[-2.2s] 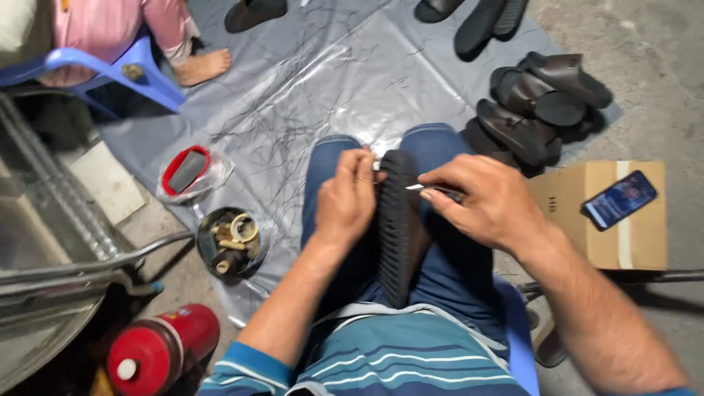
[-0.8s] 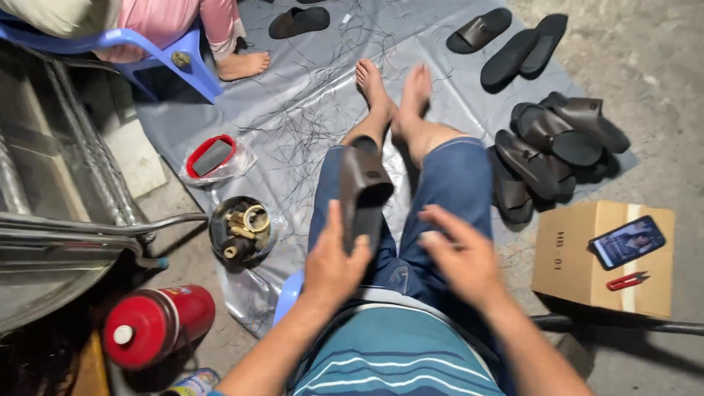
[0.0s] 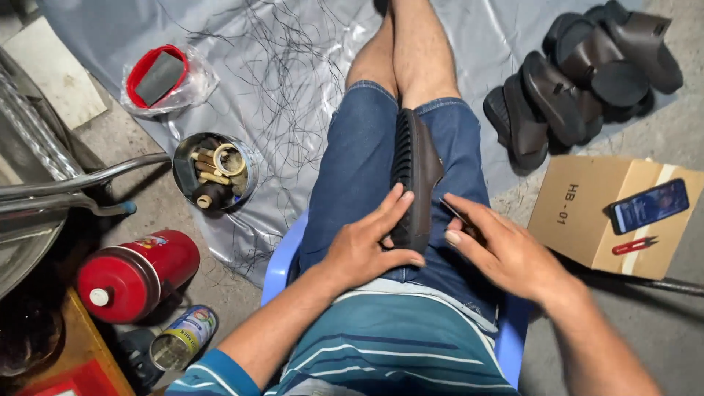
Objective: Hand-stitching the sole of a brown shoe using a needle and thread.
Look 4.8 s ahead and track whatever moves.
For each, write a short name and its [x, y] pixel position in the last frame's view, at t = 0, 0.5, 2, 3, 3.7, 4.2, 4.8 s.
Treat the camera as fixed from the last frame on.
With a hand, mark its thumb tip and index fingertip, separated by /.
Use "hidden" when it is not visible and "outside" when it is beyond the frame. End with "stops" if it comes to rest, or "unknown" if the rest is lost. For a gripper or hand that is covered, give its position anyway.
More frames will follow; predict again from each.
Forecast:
stitching awl needle: [458, 216] [439, 239] hidden hidden [554, 244] [442, 235] [468, 254]
left hand: [420, 262]/[410, 194] [414, 261]/[417, 208] [424, 293]/[393, 195] [398, 245]/[398, 220] [272, 204]/[272, 177] outside outside
right hand: [451, 235]/[443, 198] [467, 250]/[435, 237] [399, 237]/[391, 236] [427, 248]/[418, 230] [537, 247]/[553, 226] [447, 247]/[435, 227] [457, 266]/[450, 247]

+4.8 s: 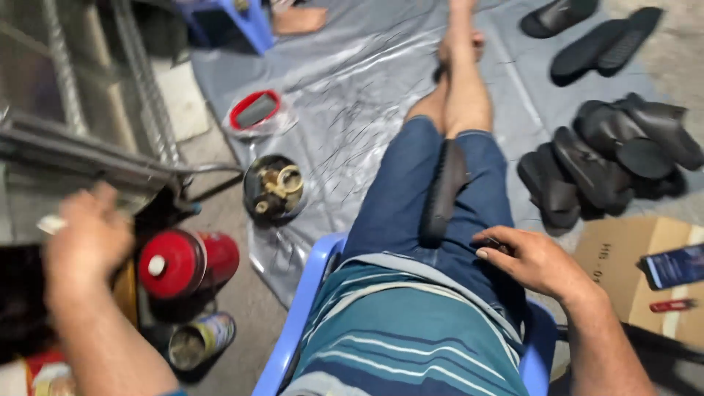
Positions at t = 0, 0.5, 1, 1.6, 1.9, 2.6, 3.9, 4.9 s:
brown slide sandal with black sole: [444, 192] [454, 176] [454, 193] stops
stitching awl needle: [492, 244] hidden hidden hidden [547, 162] [468, 225] hidden hidden
left hand: [101, 202]/[109, 183] [475, 222]/[447, 166] [455, 247]/[446, 193] [458, 239]/[445, 184] [440, 242]/[449, 186] [432, 236]/[445, 197] [444, 242]/[453, 203] [411, 233]/[416, 233]
right hand: [481, 251]/[476, 240] [548, 134]/[546, 128] [500, 98]/[504, 95] [509, 87]/[515, 84] [556, 188]/[542, 168] [486, 241]/[462, 214] [475, 244]/[457, 233] [463, 230]/[456, 226]

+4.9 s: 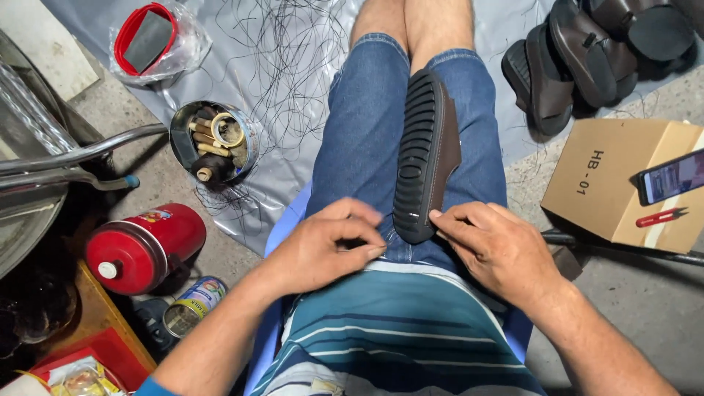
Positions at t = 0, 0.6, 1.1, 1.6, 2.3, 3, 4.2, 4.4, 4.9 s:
stitching awl needle: hidden hidden [467, 221] [463, 224] [461, 221] [459, 217] [459, 229] [457, 221] [440, 216]
left hand: [377, 250]/[383, 245] [408, 236]/[422, 200] [424, 241]/[436, 204] [428, 223]/[432, 217] [416, 242]/[421, 239] [413, 243]/[420, 241] [390, 228]/[403, 212] [307, 177]/[314, 179] [416, 235]/[426, 180]
right hand: [442, 230]/[433, 225] [436, 236]/[425, 225] [499, 247]/[462, 215] [444, 234]/[437, 210] [608, 196]/[599, 206] [440, 216]/[434, 211] [447, 227]/[441, 216] [468, 232]/[450, 212] [466, 225]/[435, 214]

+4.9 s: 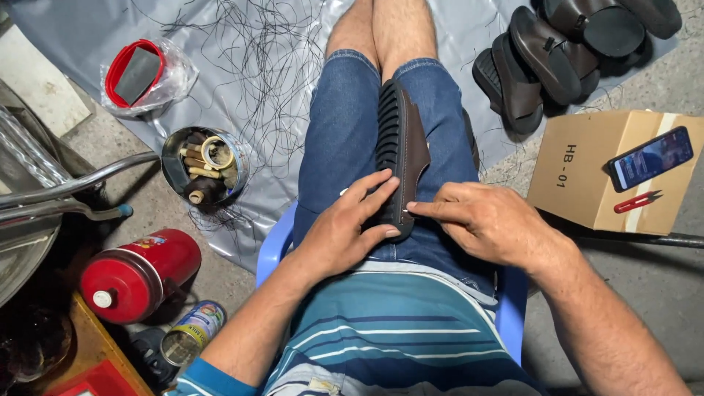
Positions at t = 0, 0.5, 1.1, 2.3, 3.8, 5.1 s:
brown slide sandal with black sole: [401, 157] [400, 149] [397, 141] [396, 147] stops
stitching awl needle: [416, 211] hidden hidden hidden [470, 216] [437, 213]
left hand: [395, 231]/[398, 178] [399, 230]/[402, 182] [398, 230]/[397, 179] [356, 235]/[361, 230] [399, 205]/[405, 201] [398, 227]/[402, 220]
right hand: [441, 217]/[411, 210] [435, 221]/[412, 211] [423, 215]/[410, 210] [419, 216]/[411, 210] [453, 237]/[441, 182] [424, 218]/[427, 222]

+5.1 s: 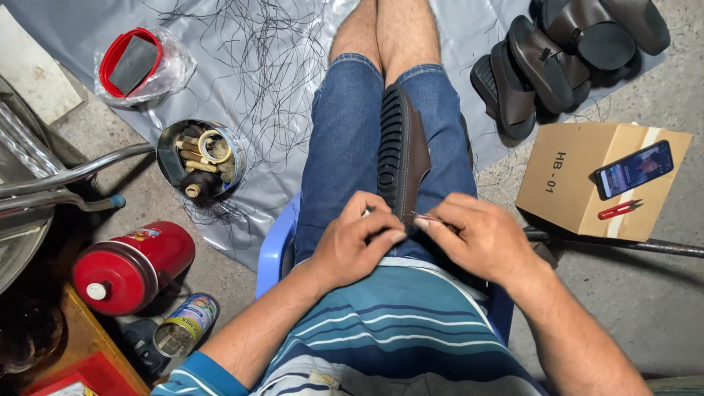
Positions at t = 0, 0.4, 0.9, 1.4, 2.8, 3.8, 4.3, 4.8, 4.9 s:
brown slide sandal with black sole: [403, 157] [400, 162] [402, 164] [405, 163] [424, 188] [392, 173] [397, 164] [406, 160] [408, 161]
stitching awl needle: [435, 220] [431, 218] [426, 217] hidden [473, 279] [700, 200] [693, 174] [683, 174] [684, 176]
left hand: [397, 232]/[401, 226] [394, 242]/[399, 236] [372, 239]/[380, 234] [389, 235]/[393, 198] [424, 227]/[410, 169] [400, 217]/[371, 161] [404, 210]/[378, 155] [411, 206]/[389, 152] [413, 207]/[391, 153]
right hand: [423, 224]/[425, 228] [586, 158]/[587, 153] [417, 206]/[413, 206] [415, 206]/[415, 204] [457, 282]/[459, 275] [668, 192]/outside [685, 162]/[697, 157] [679, 165]/[678, 162] [679, 166]/[678, 162]

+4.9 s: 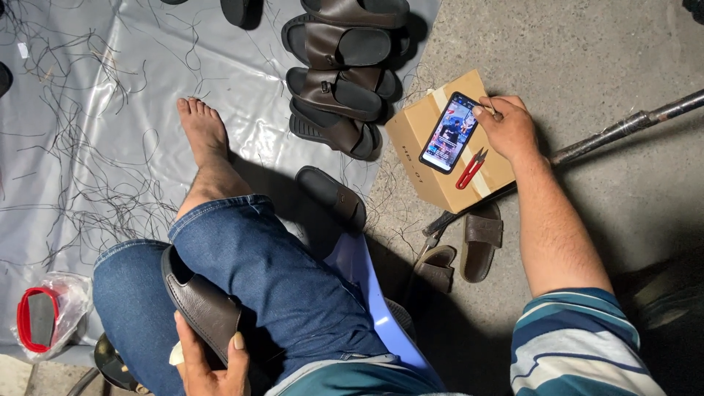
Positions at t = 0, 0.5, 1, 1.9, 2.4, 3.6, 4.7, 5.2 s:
brown slide sandal with black sole: [204, 308] [203, 315] [205, 312] [206, 311] [205, 310] [206, 310] [197, 330] [185, 338]
stitching awl needle: [493, 111] [492, 120] [488, 114] [482, 127] [488, 118] [484, 122] [257, 375] [238, 375]
left hand: [239, 339]/[175, 319] [239, 346]/[175, 326] [241, 344]/[177, 323] [241, 340]/[177, 319] [240, 340]/[176, 318] [239, 340]/[177, 318] outside/[193, 362] outside/[189, 372]
right hand: [479, 108]/[482, 101] [460, 131]/[484, 94] [475, 118]/[481, 102] [449, 145]/[484, 101] [471, 122]/[482, 102] [450, 139]/[484, 103] outside/[239, 376] [260, 376]/[238, 375]

